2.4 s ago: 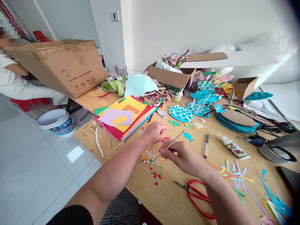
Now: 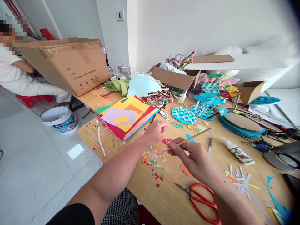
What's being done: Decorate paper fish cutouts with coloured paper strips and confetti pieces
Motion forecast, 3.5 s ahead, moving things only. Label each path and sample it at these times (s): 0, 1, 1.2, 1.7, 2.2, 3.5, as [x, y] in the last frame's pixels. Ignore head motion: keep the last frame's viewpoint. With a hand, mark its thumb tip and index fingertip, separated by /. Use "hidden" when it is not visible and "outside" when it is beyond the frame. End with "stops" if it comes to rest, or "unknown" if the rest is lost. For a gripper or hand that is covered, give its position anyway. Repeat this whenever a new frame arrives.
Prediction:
thin wooden stick: [184, 142] [195, 132] [195, 132] [195, 132] [191, 132] [194, 132]
left hand: [164, 128]/[170, 127] [168, 141]/[174, 146] stops
right hand: [171, 145]/[170, 155] [187, 134]/[185, 141] [187, 134]/[185, 141] [186, 134]/[185, 142] [184, 135]/[184, 143] [187, 134]/[184, 141]

